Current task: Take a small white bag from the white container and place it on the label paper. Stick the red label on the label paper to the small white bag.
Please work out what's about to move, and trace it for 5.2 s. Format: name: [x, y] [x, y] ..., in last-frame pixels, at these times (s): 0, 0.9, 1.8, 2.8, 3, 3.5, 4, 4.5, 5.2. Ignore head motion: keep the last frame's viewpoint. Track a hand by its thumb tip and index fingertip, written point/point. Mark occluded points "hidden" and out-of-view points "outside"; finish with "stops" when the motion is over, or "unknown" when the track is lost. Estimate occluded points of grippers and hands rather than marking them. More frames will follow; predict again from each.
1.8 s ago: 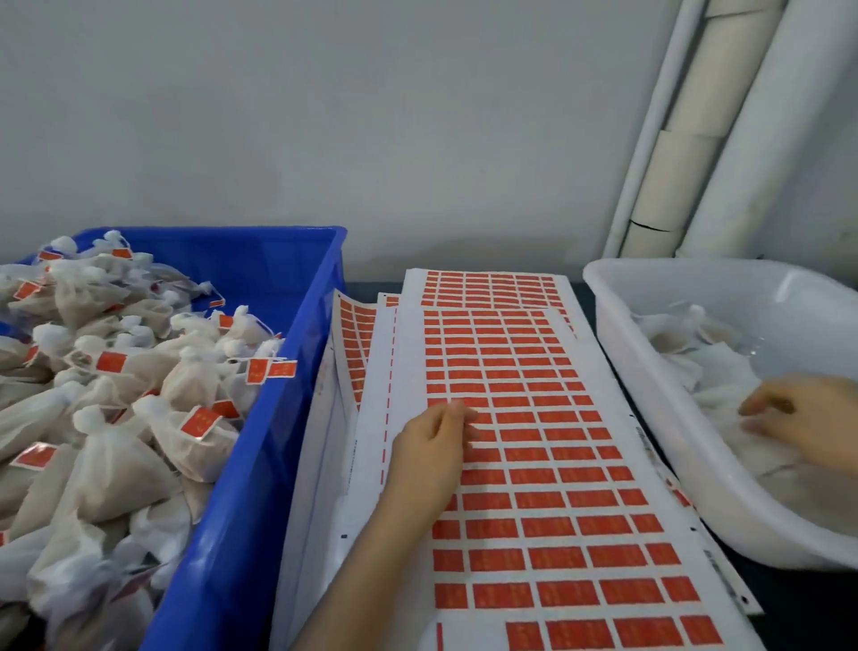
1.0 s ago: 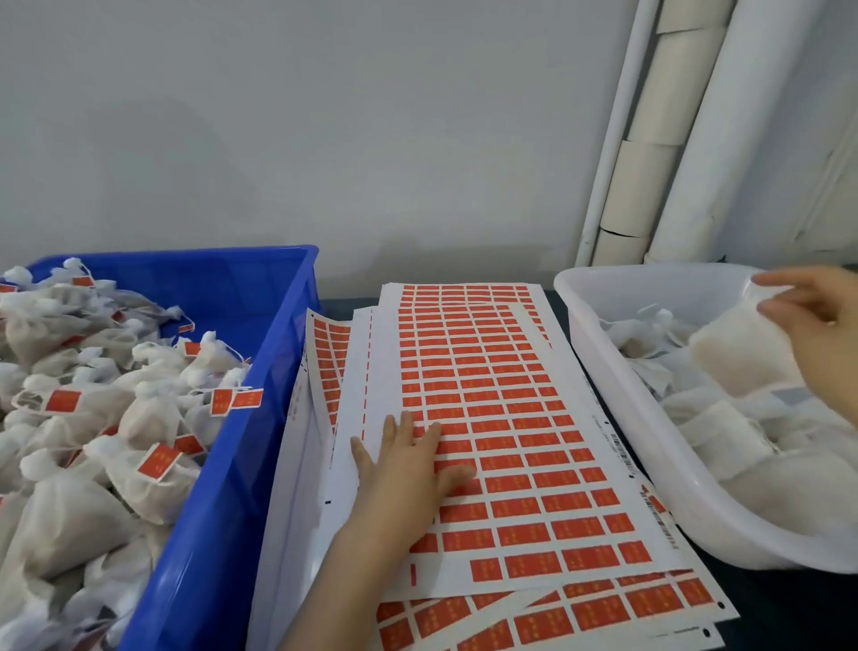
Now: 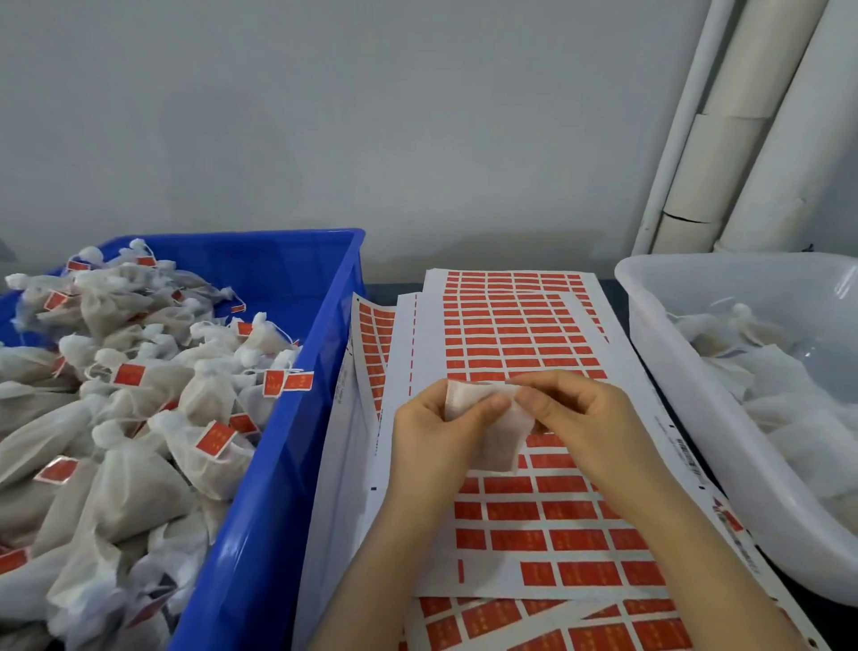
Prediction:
small white drawstring bag: [491, 427] [476, 425] [489, 448] [480, 437] [485, 439] [480, 430] [466, 435] [479, 441] [474, 434]
left hand: [502, 392]/[485, 384] [488, 390]/[477, 384] [505, 414]/[502, 374] [501, 414]/[510, 389] [491, 401]/[512, 433] [478, 399]/[505, 427] [480, 429]/[474, 416] [481, 448]/[477, 408] [470, 408]/[470, 410]
right hand: [516, 385]/[512, 380] [512, 405]/[513, 394] [573, 382]/[564, 380] [532, 397]/[520, 389] [521, 399]/[515, 404] [482, 427]/[488, 426] [477, 447]/[480, 445] [480, 457]/[478, 434] [479, 449]/[483, 434]

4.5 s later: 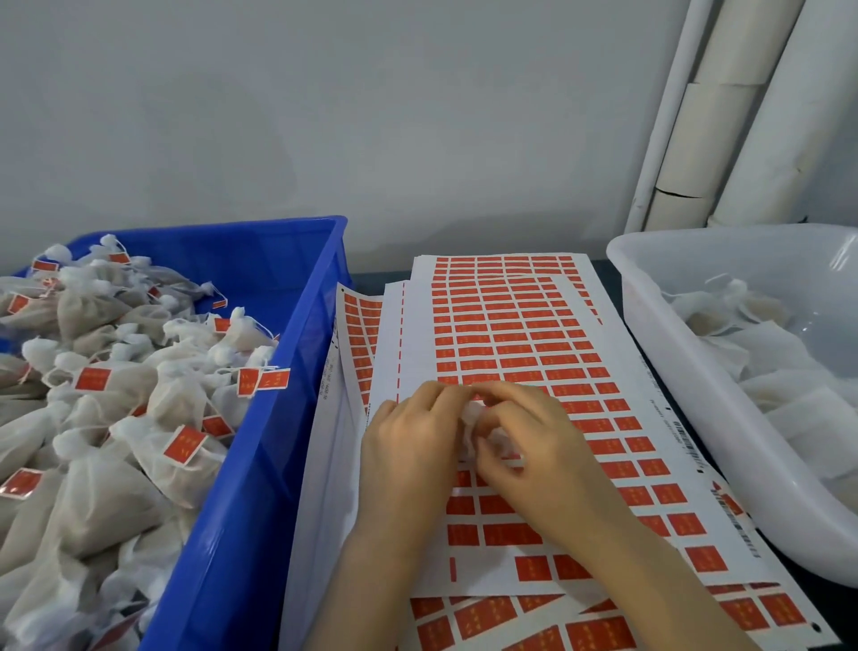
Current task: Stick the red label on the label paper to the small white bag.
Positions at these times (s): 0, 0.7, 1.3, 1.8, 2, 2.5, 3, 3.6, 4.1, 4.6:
small white drawstring bag: [469, 432] [463, 425] [461, 448] [498, 465] [498, 458] [503, 463] [493, 458] [497, 469] [507, 473] [507, 476]
left hand: [471, 440]/[466, 398] [459, 399]/[458, 401] [461, 386]/[477, 384] [487, 408]/[506, 429] [499, 408]/[516, 418] [498, 422]/[516, 429] [486, 396]/[505, 409] [492, 397]/[503, 403] [549, 429]/[525, 399] [531, 429]/[531, 398]
right hand: [470, 449]/[467, 426] [469, 441]/[473, 425] [474, 426]/[466, 422] [492, 404]/[493, 407] [495, 411]/[499, 406] [508, 394]/[496, 382] [515, 394]/[498, 394] [495, 412]/[491, 416] [528, 394]/[514, 407] [571, 361]/[567, 365]

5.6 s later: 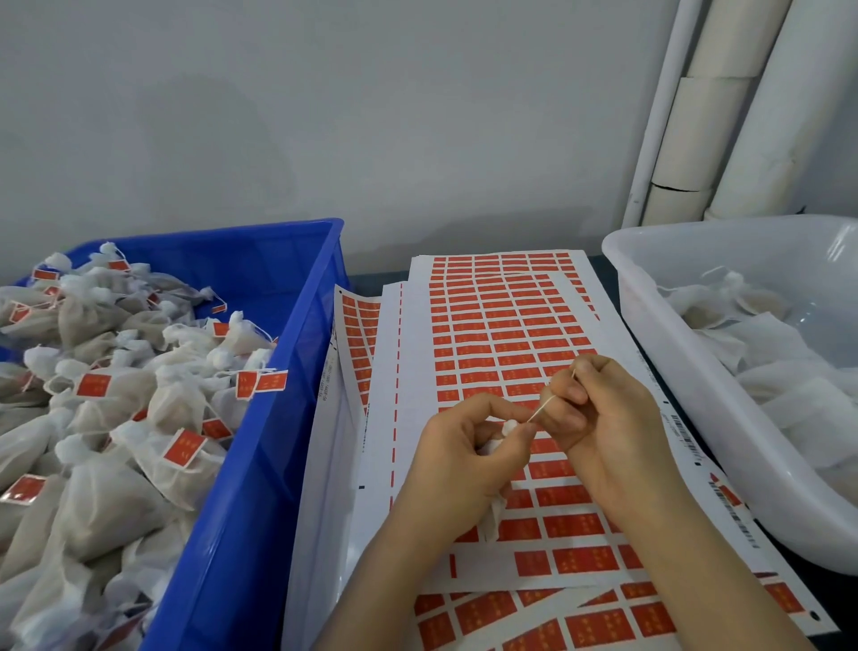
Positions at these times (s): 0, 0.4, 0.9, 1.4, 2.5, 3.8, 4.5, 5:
small white drawstring bag: [493, 486] [477, 510] [417, 490] [412, 507] [354, 526] hidden [509, 508] [516, 499]
sheet of red labels: [517, 397] [517, 397] [517, 397] [517, 397] [527, 393] [533, 364] [534, 367] [539, 373]
red sticker label: hidden hidden hidden [531, 565] [531, 565] [529, 388] [527, 385] [535, 392]
left hand: [533, 422]/[539, 422] [484, 412]/[501, 435] [447, 402]/[477, 410] [440, 401]/[445, 408] [393, 414]/[394, 421] [532, 398]/[541, 374] [505, 392]/[515, 375] [511, 399]/[516, 379]
right hand: [571, 357]/[568, 372] [552, 365]/[536, 380] [496, 399]/[496, 406] [467, 417]/[479, 376] [477, 487]/[479, 382] [518, 410]/[521, 324] [528, 415]/[524, 386] [522, 405]/[528, 396]

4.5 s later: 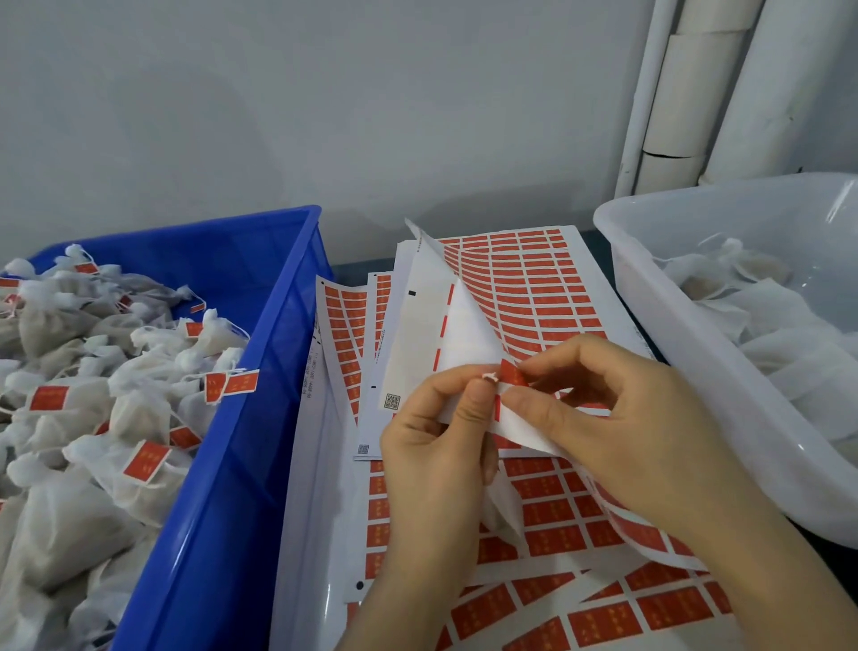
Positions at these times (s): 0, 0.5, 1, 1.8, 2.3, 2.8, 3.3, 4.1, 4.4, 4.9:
small white drawstring bag: [501, 507] [509, 497] [506, 499] [505, 499] [488, 563] [456, 624] [501, 470] [493, 498] [492, 504] [495, 505]
sheet of red labels: [523, 352] [529, 358] [524, 355] [527, 355] [525, 371] [509, 376] stops
red sticker label: [512, 373] [522, 380] [521, 386] [547, 381] [611, 319] [530, 351] [522, 358] [477, 398] [476, 402] [478, 407]
left hand: [491, 381]/[503, 361] [498, 389]/[504, 365] [499, 385]/[520, 378] [490, 376]/[507, 372] [490, 435]/[492, 448] [482, 555]/[480, 515] [478, 384]/[497, 367] [483, 398]/[500, 373] [479, 401]/[502, 378] [480, 395]/[507, 381]
right hand: [516, 407]/[512, 373] [510, 394]/[518, 384] [499, 405]/[502, 394] [553, 357]/[547, 388] [638, 294]/[606, 332] [530, 376]/[515, 342] [555, 366]/[517, 318] [503, 400]/[500, 334] [494, 400]/[496, 337] [492, 402]/[491, 333]

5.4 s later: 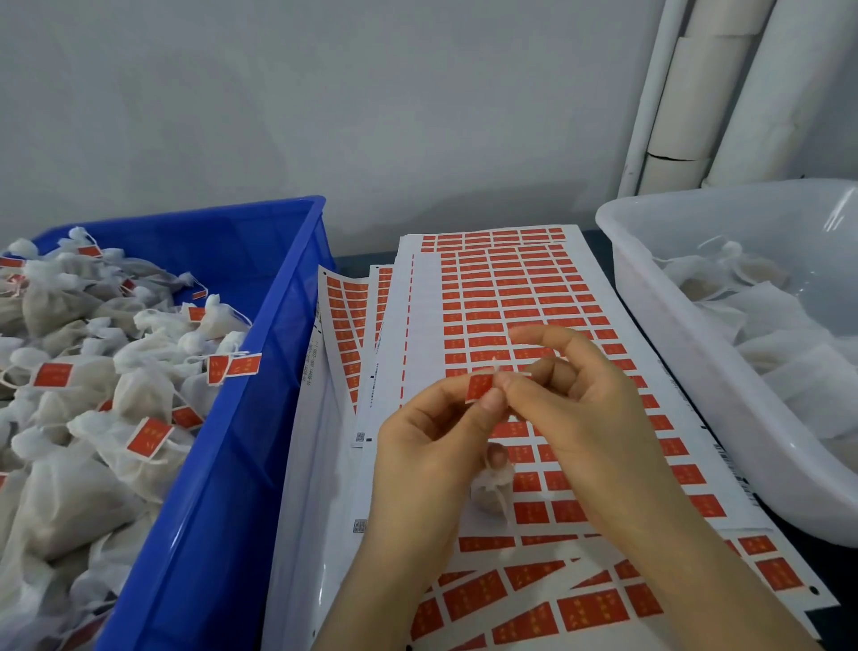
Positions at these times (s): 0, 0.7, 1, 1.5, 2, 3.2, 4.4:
small white drawstring bag: [492, 489] [498, 490] [497, 490] [493, 492] [496, 491] [481, 489] [148, 456]
red sticker label: [487, 387] [511, 406] [505, 402] [499, 382] [496, 385] [477, 386] outside
left hand: [505, 393]/[514, 368] [521, 409]/[504, 356] [519, 394]/[475, 354] [509, 402]/[505, 364] [503, 409]/[510, 377] [464, 376]/[483, 376] outside
right hand: [495, 371]/[509, 340] [525, 388]/[501, 379] [503, 379]/[511, 387] [505, 359]/[502, 385] [490, 371]/[498, 379] [483, 383]/[488, 379] [467, 411]/[418, 411]

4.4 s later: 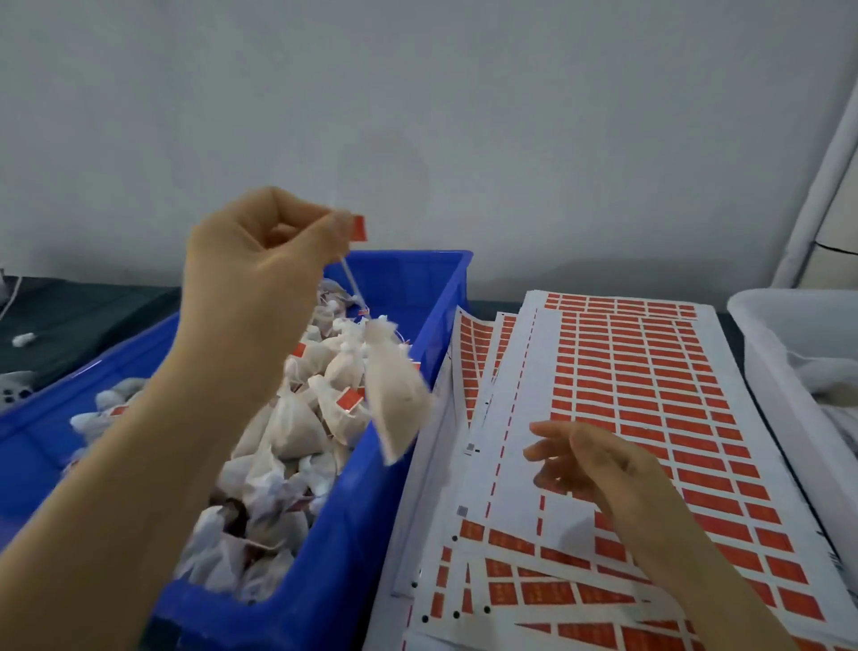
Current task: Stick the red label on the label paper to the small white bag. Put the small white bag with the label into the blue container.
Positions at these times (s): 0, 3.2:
left hand: [347, 209]/[349, 228] [611, 349]/[627, 358]
right hand: [567, 436]/[528, 429] [637, 430]/[641, 416]

